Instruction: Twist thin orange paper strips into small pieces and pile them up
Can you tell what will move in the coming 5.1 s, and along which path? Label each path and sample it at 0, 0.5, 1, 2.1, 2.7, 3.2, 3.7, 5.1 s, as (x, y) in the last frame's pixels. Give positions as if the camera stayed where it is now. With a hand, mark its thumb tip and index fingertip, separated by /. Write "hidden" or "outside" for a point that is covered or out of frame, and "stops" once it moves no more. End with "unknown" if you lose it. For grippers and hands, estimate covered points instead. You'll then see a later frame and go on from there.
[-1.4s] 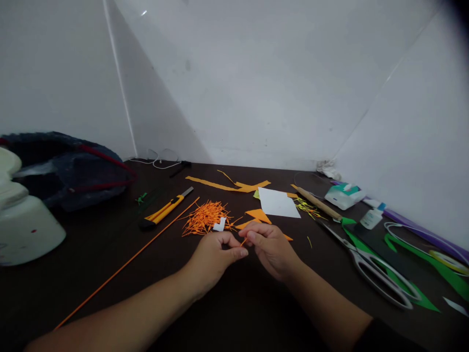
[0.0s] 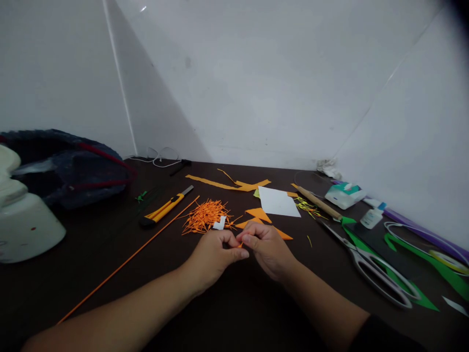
left hand: (247, 252)/(238, 255) (248, 252)/(238, 260) (246, 249)/(242, 257) (236, 242)/(231, 256) (250, 239)/(251, 253) (247, 245)/(247, 258) (244, 248)/(246, 261) (244, 252)/(241, 263)
right hand: (242, 238)/(243, 240) (242, 232)/(251, 241) (242, 235)/(252, 242) (239, 232)/(248, 242) (246, 228)/(254, 236) (248, 230)/(253, 237) (249, 232)/(244, 232) (244, 230)/(258, 240)

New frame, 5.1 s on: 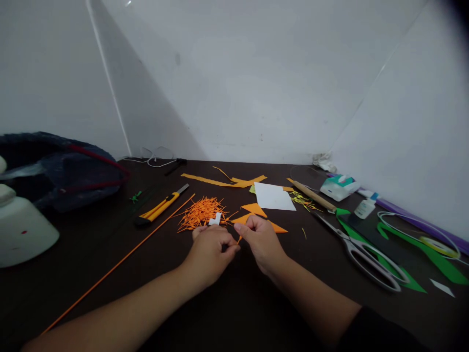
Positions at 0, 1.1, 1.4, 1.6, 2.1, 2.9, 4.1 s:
thin orange paper strip: (239, 241) (243, 231) (239, 233) (238, 232) (240, 234) (235, 236) (236, 221)
left hand: (237, 247)/(235, 257) (236, 232)/(232, 231) (239, 233)/(242, 249) (239, 235)/(238, 244) (237, 241)/(235, 249) (230, 240)/(231, 249) (193, 204)/(197, 201)
right hand: (237, 225)/(251, 234) (247, 215)/(256, 228) (240, 219)/(251, 231) (241, 219)/(250, 231) (237, 220)/(248, 233) (234, 220)/(243, 234) (237, 222)/(231, 221)

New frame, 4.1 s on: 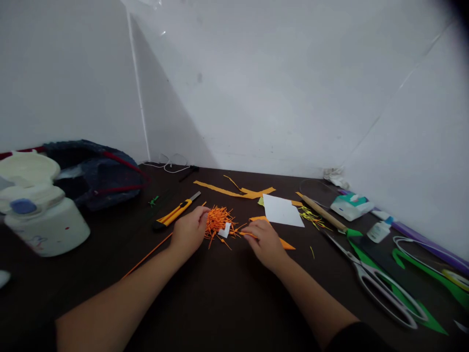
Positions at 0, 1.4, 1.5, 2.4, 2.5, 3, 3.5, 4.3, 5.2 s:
small white paper piece: (227, 228) (221, 237) (221, 233) (239, 263) stops
small white paper piece: (222, 233) (222, 233) (218, 230) (230, 260) stops
left hand: (207, 214)/(210, 210) (212, 234)/(210, 237) (210, 233)/(210, 236) (240, 244)/(237, 251) (240, 245)/(236, 250) (237, 243)/(231, 251) (238, 233)/(241, 249) (235, 242)/(232, 249) (239, 243)/(237, 245)
right hand: (247, 235)/(241, 232) (224, 234)/(224, 236) (226, 230)/(225, 232) (240, 234)/(239, 234) (240, 234)/(238, 234) (237, 233)/(240, 238) (239, 233)/(241, 236) (239, 234)/(246, 240) (240, 233)/(244, 242)

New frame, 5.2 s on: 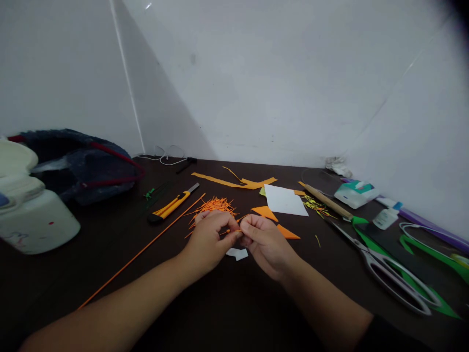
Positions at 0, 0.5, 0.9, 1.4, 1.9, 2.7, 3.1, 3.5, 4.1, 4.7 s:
thin orange paper strip: (240, 231) (239, 228) (240, 227) (239, 227) (239, 227) (241, 217) (239, 219) (240, 221) (238, 229) (239, 225)
left hand: (241, 234)/(238, 235) (237, 230)/(236, 242) (233, 232)/(233, 243) (242, 229)/(239, 237) (235, 235)/(237, 242) (238, 223)/(238, 225) (232, 213)/(235, 214) (238, 222)/(238, 237) (237, 234)/(234, 237) (237, 229)/(237, 236)
right hand: (242, 223)/(247, 232) (242, 223)/(245, 231) (243, 223)/(246, 228) (242, 224)/(241, 225) (242, 223)/(248, 235) (253, 215)/(248, 210) (240, 225)/(243, 221) (247, 228)/(241, 231) (244, 231)/(241, 234) (244, 232)/(240, 234)

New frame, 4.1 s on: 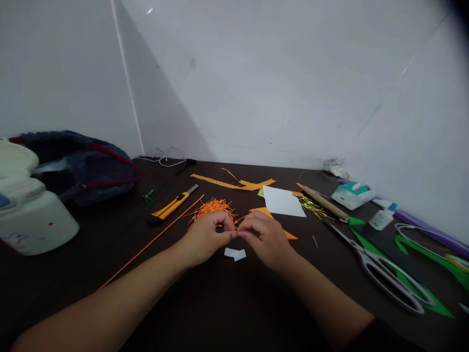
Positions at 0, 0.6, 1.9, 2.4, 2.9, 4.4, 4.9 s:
right hand: (243, 232)/(239, 235) (242, 232)/(238, 235) (245, 220)/(243, 224) (243, 223)/(246, 232) (241, 222)/(244, 236) (241, 233)/(237, 233) (241, 235)/(236, 234)

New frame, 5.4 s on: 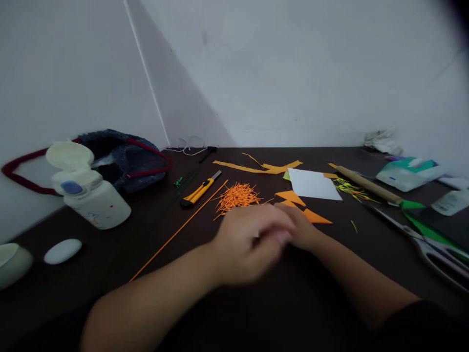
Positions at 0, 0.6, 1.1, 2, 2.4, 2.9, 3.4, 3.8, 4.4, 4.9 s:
small white paper piece: (267, 232) (266, 227) (265, 217) (263, 221) (265, 235) stops
small white paper piece: (259, 228) (261, 223) (263, 215) (263, 218) (264, 220) (264, 216) (260, 213) (262, 213) stops
small white paper piece: hidden hidden hidden hidden hidden (266, 215) (272, 224) stops
left hand: (278, 226)/(286, 227) (258, 224)/(259, 227) (261, 218)/(265, 221) (264, 213)/(264, 222) (265, 215)/(266, 223) (264, 214)/(264, 221) (262, 213)/(264, 213) (267, 210)/(267, 211) (265, 211)/(264, 215) (269, 212)/(267, 215)
right hand: (269, 222)/(264, 221) (271, 226)/(271, 228) (271, 219)/(270, 219) (271, 217)/(269, 218) (271, 219)/(272, 218) (270, 217)/(273, 216) (276, 222)/(277, 224) (267, 217)/(261, 214) (269, 212)/(261, 212) (270, 211)/(266, 210)

